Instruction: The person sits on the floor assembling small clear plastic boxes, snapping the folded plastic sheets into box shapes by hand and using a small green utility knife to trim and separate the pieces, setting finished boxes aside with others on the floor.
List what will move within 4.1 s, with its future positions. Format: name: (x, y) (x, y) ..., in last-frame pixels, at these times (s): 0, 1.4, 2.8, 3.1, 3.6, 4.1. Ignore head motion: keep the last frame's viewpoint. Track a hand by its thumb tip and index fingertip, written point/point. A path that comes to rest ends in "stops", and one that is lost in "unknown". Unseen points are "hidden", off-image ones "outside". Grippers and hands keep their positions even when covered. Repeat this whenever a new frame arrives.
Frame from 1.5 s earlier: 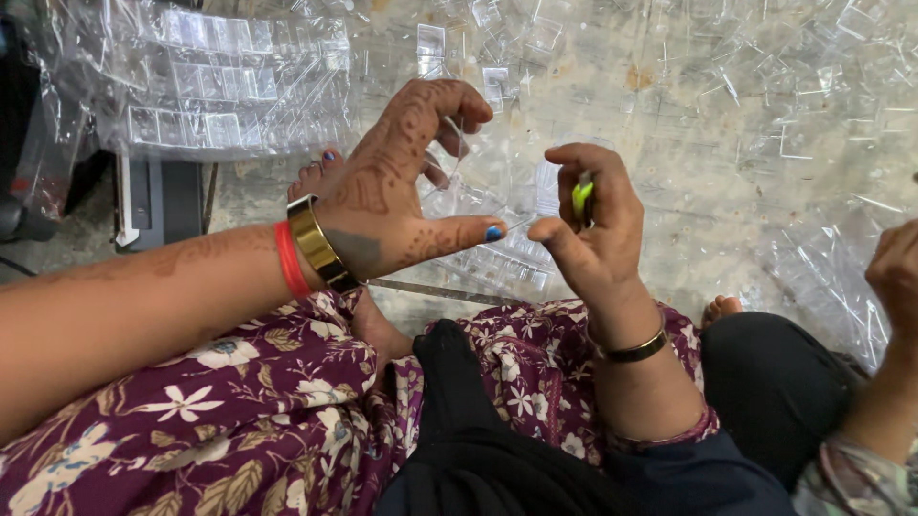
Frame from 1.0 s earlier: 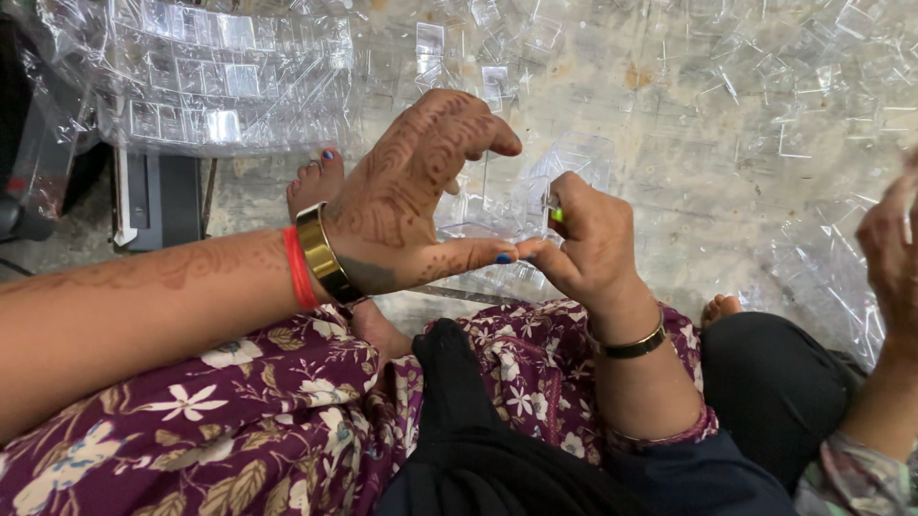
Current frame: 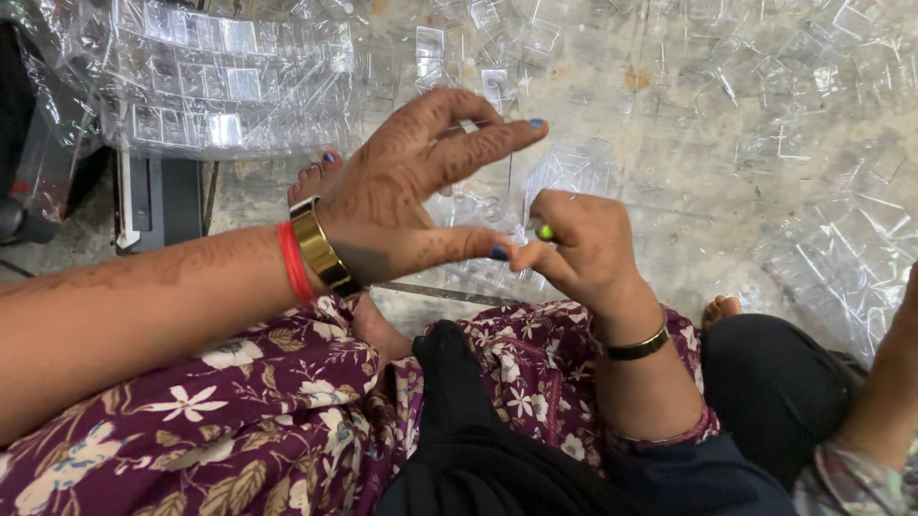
green utility knife: (544, 231) (499, 266) (485, 229) (493, 221) (499, 220) (560, 220)
clear plastic box: (495, 189) (481, 195) (455, 180) (458, 176) (454, 182) (470, 177)
left hand: (497, 262)/(526, 135) (494, 161)/(507, 145) (443, 93)/(465, 117) (432, 87)/(459, 117) (421, 100)/(455, 120) (480, 177)/(478, 139)
right hand: (512, 257)/(543, 230) (503, 280)/(497, 265) (478, 244)/(482, 230) (487, 237)/(490, 213) (502, 227)/(489, 220) (511, 219)/(543, 176)

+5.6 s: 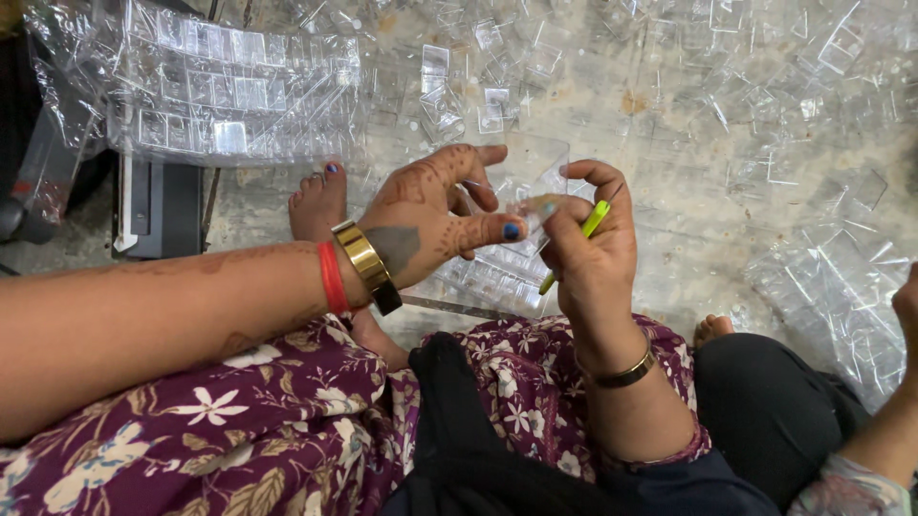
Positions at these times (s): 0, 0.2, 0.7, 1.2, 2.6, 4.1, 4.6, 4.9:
green utility knife: (579, 239) (599, 231) (573, 237) (717, 214) (683, 196) (641, 201) stops
clear plastic box: (522, 179) (508, 167) (492, 175) (466, 169) hidden hidden hidden hidden
left hand: (514, 226)/(487, 197) (505, 211)/(476, 186) (488, 193)/(470, 190) (479, 214)/(446, 141) (341, 153)/(334, 151) (301, 141)/(292, 157) unknown
right hand: (554, 208)/(576, 172) (567, 203)/(565, 188) (518, 223)/(528, 214) (745, 159)/(732, 159) (725, 134)/(691, 140) (674, 124)/(645, 130) (676, 131)/(647, 136) (675, 133)/(644, 138)

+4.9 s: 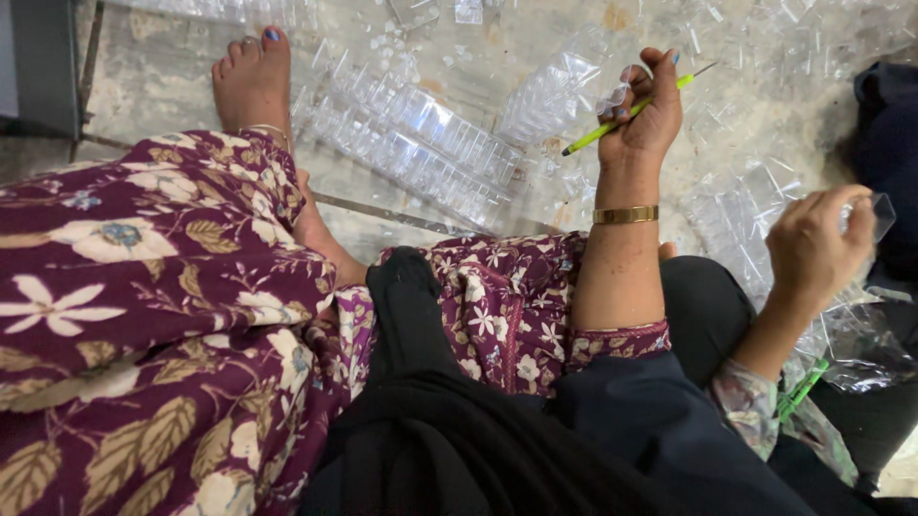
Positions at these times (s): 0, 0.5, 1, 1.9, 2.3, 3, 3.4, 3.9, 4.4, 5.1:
green utility knife: (635, 110) (633, 111) (633, 120) (648, 120) (658, 111) (578, 154) (583, 170) (573, 181) (529, 189) (516, 190)
clear plastic box: (415, 11) (415, 11) (415, 11) (415, 11) (440, 48) (488, 116) (523, 139) (413, 173) (357, 226) (387, 208)
right hand: (686, 33)/(652, 38) (685, 32)/(649, 38) (687, 48)/(651, 52) (681, 59)/(662, 67) (713, 63)/(687, 64) (555, 169)/(568, 67) (514, 147)/(626, 88) (521, 150)/(536, 123) (476, 179)/(481, 153) (493, 172)/(492, 158)

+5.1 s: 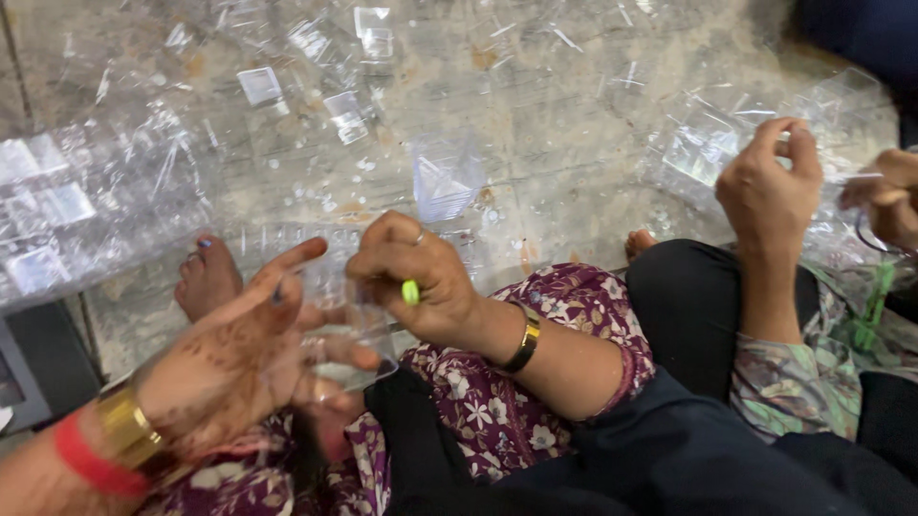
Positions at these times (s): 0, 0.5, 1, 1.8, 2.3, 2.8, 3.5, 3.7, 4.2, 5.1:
green utility knife: (410, 292) (429, 262) (414, 261) (409, 254) (408, 263) (398, 261) (427, 268) (416, 259) (423, 322) (438, 227)
clear plastic box: (341, 330) (340, 321) (320, 323) (327, 311) (316, 304) (322, 304) (307, 281) (308, 282) (326, 279) (346, 265)
left hand: (279, 282)/(339, 252) (294, 307)/(351, 263) (295, 305)/(339, 274) (338, 362)/(327, 247) (338, 356)/(312, 243) (349, 368)/(330, 242) (317, 339)/(311, 232) (304, 331)/(320, 230) (281, 261)/(276, 203) (385, 337)/(326, 200)
right hand: (375, 285)/(358, 278) (365, 271)/(359, 261) (361, 271)/(357, 267) (366, 261)/(343, 248) (362, 264)/(358, 248) (375, 276)/(372, 272) (373, 256)/(361, 261) (367, 280)/(353, 265) (369, 310)/(367, 292) (430, 253)/(432, 233)

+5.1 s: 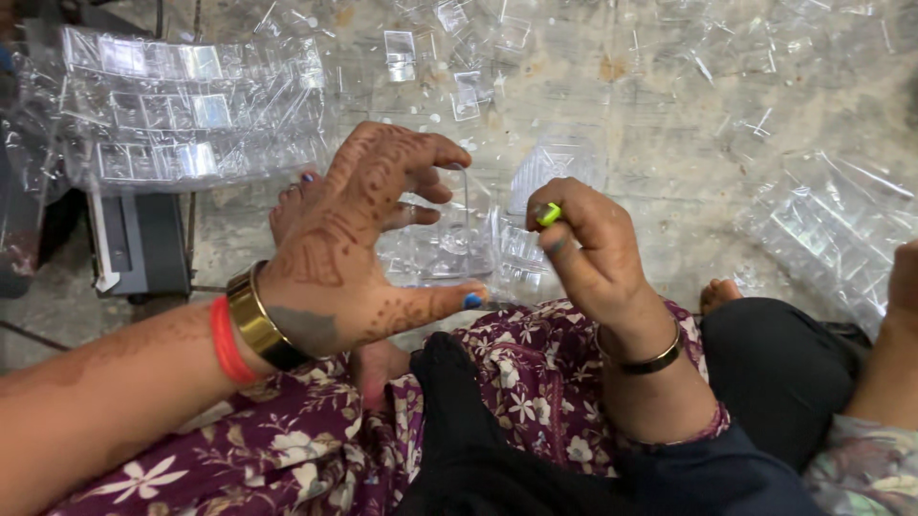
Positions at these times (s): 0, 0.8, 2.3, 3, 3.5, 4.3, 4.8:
green utility knife: (548, 215) (526, 246) (522, 273) (534, 224) (524, 241) (501, 255) (488, 235)
clear plastic box: (442, 229) (442, 218) (445, 193) (460, 166) (473, 175) (467, 184) (439, 187)
left hand: (479, 304)/(466, 156) (482, 291)/(425, 138) (447, 231)/(427, 101) (455, 227)/(434, 94) (459, 264)/(437, 116) (450, 218)/(442, 104) (369, 136)/(425, 108)
right hand: (538, 237)/(535, 221) (494, 269)/(520, 251) (465, 269)/(478, 232) (532, 252)/(526, 229) (486, 243)/(488, 220) (465, 267)/(495, 259) (490, 243)/(467, 218)

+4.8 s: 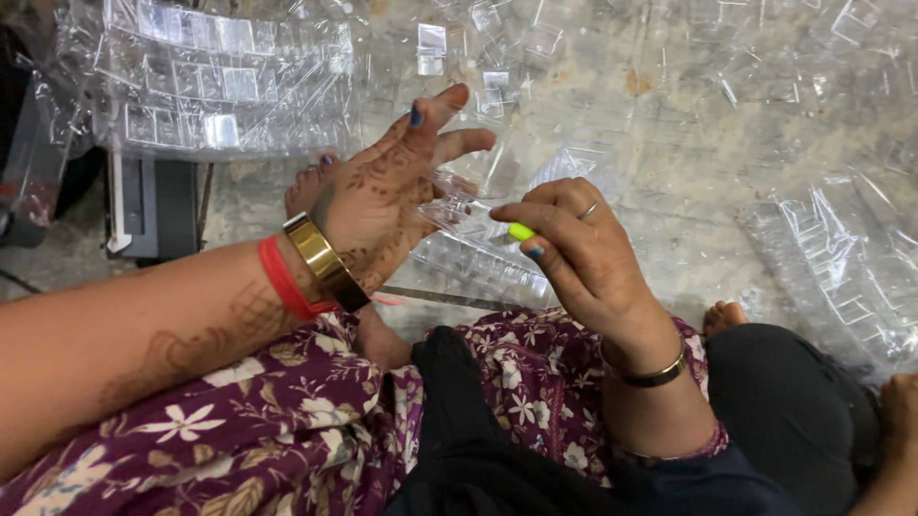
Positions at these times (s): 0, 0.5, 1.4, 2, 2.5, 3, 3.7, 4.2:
green utility knife: (521, 232) (503, 252) (506, 252) (497, 246) (510, 233) (560, 255) (596, 239) (634, 238)
clear plastic box: (473, 179) (487, 195) (498, 204) (505, 210) (509, 184) (497, 175) (561, 202) (536, 201)
left hand: (414, 118)/(465, 99) (440, 120)/(516, 101) (448, 125)/(524, 107) (461, 133)/(527, 117) (444, 132)/(502, 111) (472, 139)/(468, 123) (522, 288)/(540, 118) (519, 282)/(540, 132)
right hand: (522, 241)/(500, 213) (502, 268)/(488, 243) (510, 266)/(508, 260) (497, 264)/(501, 253) (508, 250)/(509, 241) (518, 258)/(550, 211) (600, 225)/(581, 220) (610, 221)/(596, 175)

